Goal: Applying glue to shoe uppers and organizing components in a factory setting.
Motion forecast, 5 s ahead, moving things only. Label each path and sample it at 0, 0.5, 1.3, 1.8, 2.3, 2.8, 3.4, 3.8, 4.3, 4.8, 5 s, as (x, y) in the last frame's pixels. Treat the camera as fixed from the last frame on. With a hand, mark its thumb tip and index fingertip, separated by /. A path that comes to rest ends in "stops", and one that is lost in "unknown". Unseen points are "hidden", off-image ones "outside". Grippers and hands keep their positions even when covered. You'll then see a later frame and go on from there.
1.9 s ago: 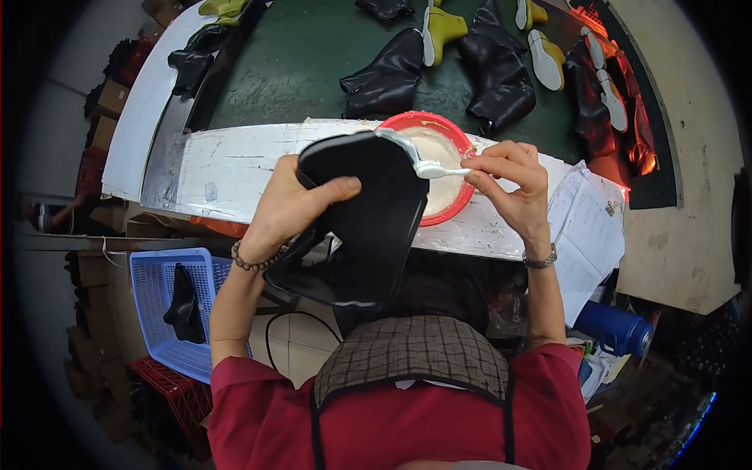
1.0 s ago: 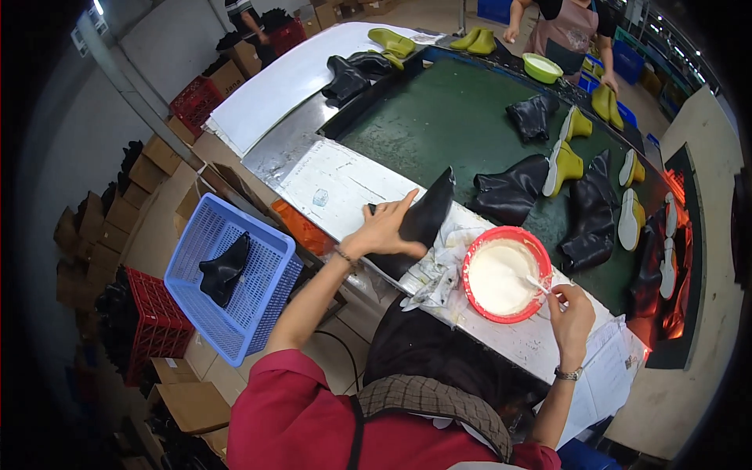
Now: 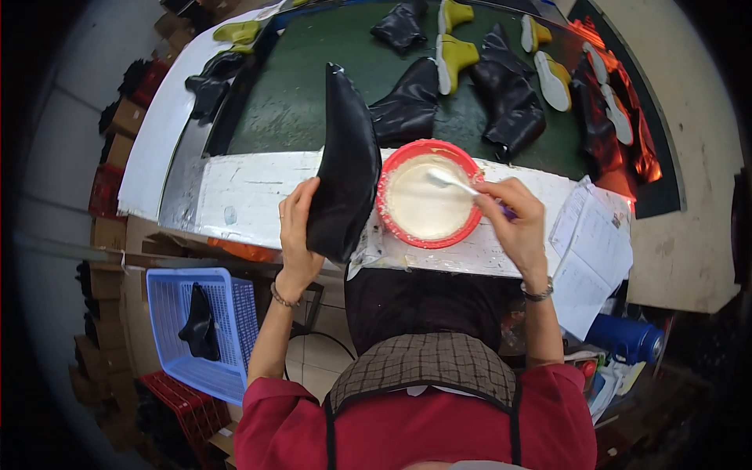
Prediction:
black leather boot upper: (345, 170) (389, 171) (385, 138) (327, 191) (350, 206) (380, 220) (405, 233) (337, 128) (330, 109) (322, 84) (348, 94)
white and purple toothbrush: (464, 187) (469, 164) (437, 230) (457, 181) (467, 178) (449, 158) (397, 137) (407, 163) (508, 145) (512, 164) (524, 167)
left hand: (333, 220)/(315, 180) (362, 219)/(331, 176) (364, 176)/(333, 146) (276, 223)/(276, 226) (284, 232)/(286, 211) (311, 236)/(312, 228) (340, 243)/(348, 230) (313, 184)/(310, 158) (314, 153)/(312, 144) (301, 111)/(304, 97) (311, 131)/(313, 115)
right hand: (481, 198)/(482, 189) (477, 171)/(481, 160) (458, 234)/(457, 220) (476, 182)/(477, 182) (481, 181)/(479, 171) (467, 161)/(464, 150) (428, 136)/(423, 126) (434, 175)/(430, 157) (511, 156)/(504, 159) (510, 179)/(506, 182) (520, 174)/(516, 177)

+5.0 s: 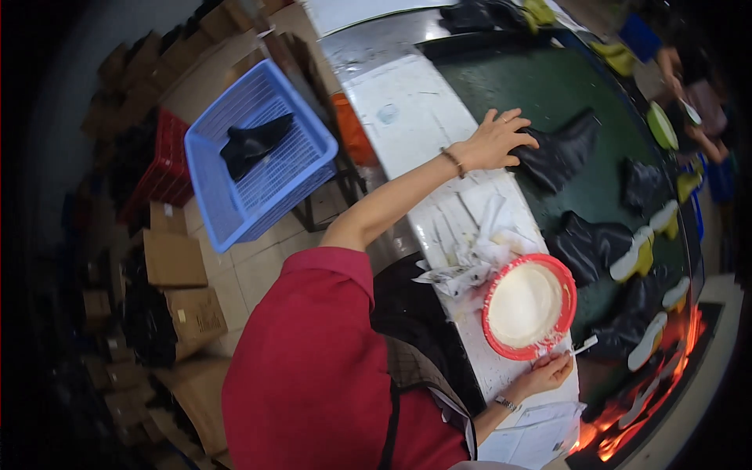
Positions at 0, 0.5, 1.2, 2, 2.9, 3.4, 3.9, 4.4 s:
black leather boot upper: (253, 143) (246, 147) (441, 185) (461, 271) (466, 199) (474, 189) (522, 237) (533, 279)
white and purple toothbrush: (576, 351) (574, 339) (522, 319) (558, 337) (531, 321) (552, 336) (546, 321) (587, 313)
left hand: (510, 148)/(526, 141) (230, 163)/(235, 146) (420, 177)/(432, 158) (492, 284)/(502, 266) (512, 181)/(505, 125) (410, 204)/(467, 179) (443, 236)/(493, 214) (460, 270)/(502, 260)
right hand: (569, 352)/(564, 350) (567, 345)/(562, 342) (524, 318)/(522, 323) (563, 353)/(571, 348) (536, 328)/(540, 327) (549, 355)/(553, 352) (544, 338)/(552, 332) (582, 329)/(592, 325)

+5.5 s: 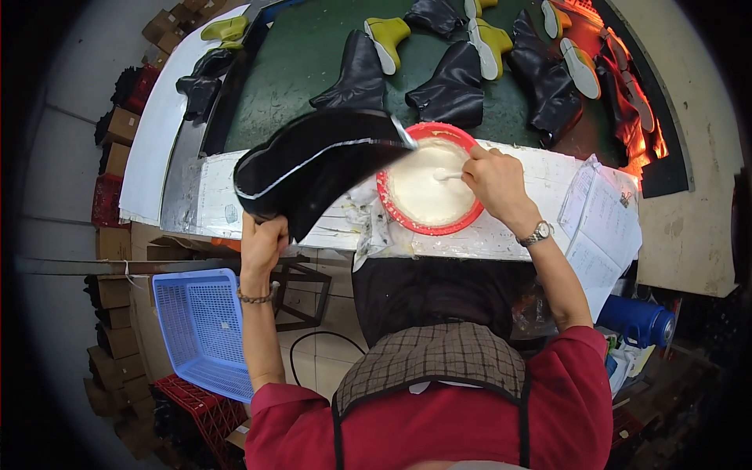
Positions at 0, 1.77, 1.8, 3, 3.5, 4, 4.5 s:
black leather boot upper: (317, 167) (395, 218) (392, 217) (354, 23) stops
white and purple toothbrush: (456, 175) (403, 147) (407, 148) (492, 190) (505, 185) stops
left hand: (284, 221)/(282, 204) (326, 260)/(354, 223) (323, 260)/(350, 221) (319, 95)/(312, 81) (310, 196)/(308, 182) (314, 197)/(313, 189) (320, 207)/(320, 195)
right hand: (466, 174)/(470, 170) (428, 145)/(424, 130) (435, 145)/(431, 130) (514, 181)/(503, 172) (524, 209)/(526, 200) (520, 215)/(520, 202) (519, 221)/(517, 218)

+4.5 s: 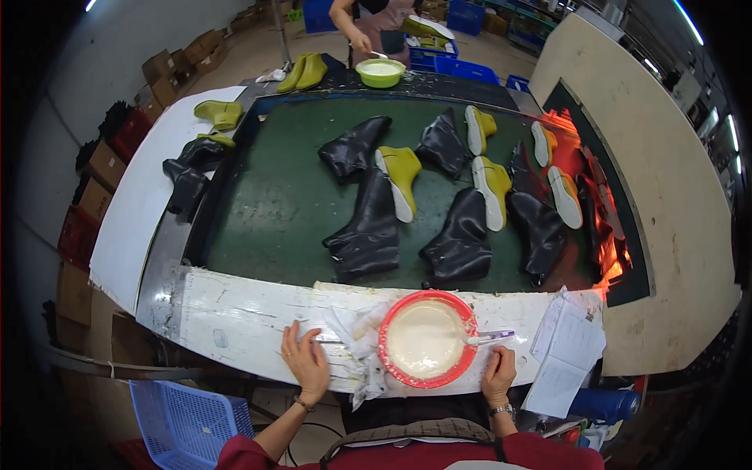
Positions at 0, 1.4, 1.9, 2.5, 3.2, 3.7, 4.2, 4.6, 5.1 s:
left hand: (315, 345)/(315, 333) (440, 448)/(443, 450) outside outside outside unknown
right hand: (497, 354)/(495, 351) outside outside unknown

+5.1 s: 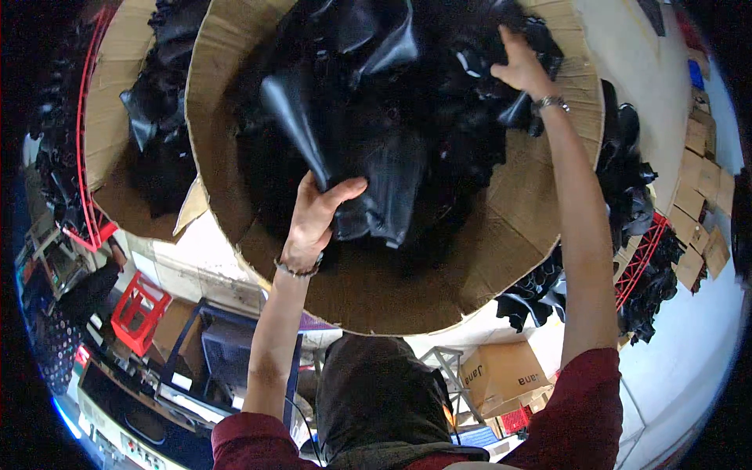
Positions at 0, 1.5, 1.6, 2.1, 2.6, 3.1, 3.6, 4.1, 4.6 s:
black leather boot upper: (358, 164) outside outside outside outside outside outside outside outside
black leather boot upper: (517, 65) outside outside (400, 454) outside stops
left hand: (364, 185)/(358, 164) outside outside outside outside outside outside outside outside
right hand: (494, 62)/(504, 25) outside outside (399, 453)/(389, 454) outside outside outside (324, 462)/(323, 461) (338, 458)/(338, 457)

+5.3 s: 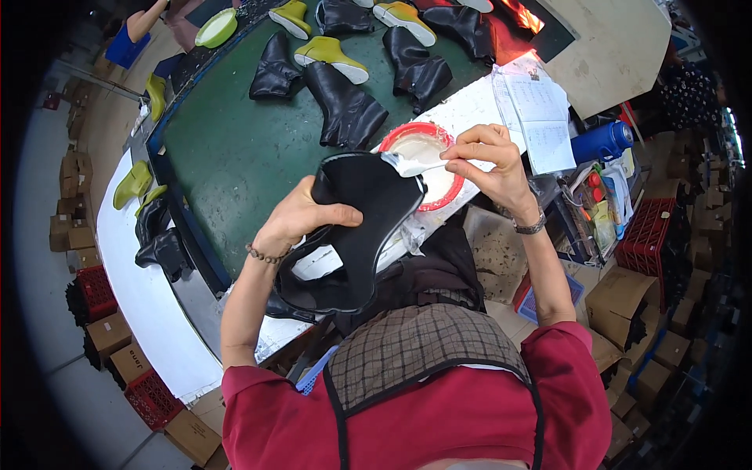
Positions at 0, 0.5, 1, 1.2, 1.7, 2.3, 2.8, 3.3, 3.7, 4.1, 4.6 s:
white and purple toothbrush: (432, 164) (434, 156) (403, 140) (369, 165) (425, 128) (459, 137) (456, 154) (451, 167) (432, 210) (445, 177) (446, 155)
black leather boot upper: (358, 229) (361, 232) (354, 159) (355, 132) (316, 145) (374, 164) (373, 146) (371, 112) (351, 108) (343, 96) (321, 188)
left hand: (358, 218)/(360, 195) (364, 215)/(366, 194) (358, 137)/(346, 118) (351, 118)/(324, 91) (336, 191)/(294, 155) (348, 226)/(345, 174) (355, 213)/(335, 166) (363, 173)/(330, 126) (349, 150)/(297, 131) (320, 153)/(295, 126) (282, 234)/(291, 206)
right hand: (452, 171)/(449, 160) (451, 159)/(449, 148) (381, 193)/(385, 157) (373, 190)/(375, 166) (423, 158)/(430, 141) (472, 146)/(474, 137) (476, 165)/(476, 150) (469, 179)/(472, 162) (458, 216)/(459, 200) (458, 189)/(457, 175) (456, 161)/(456, 156)

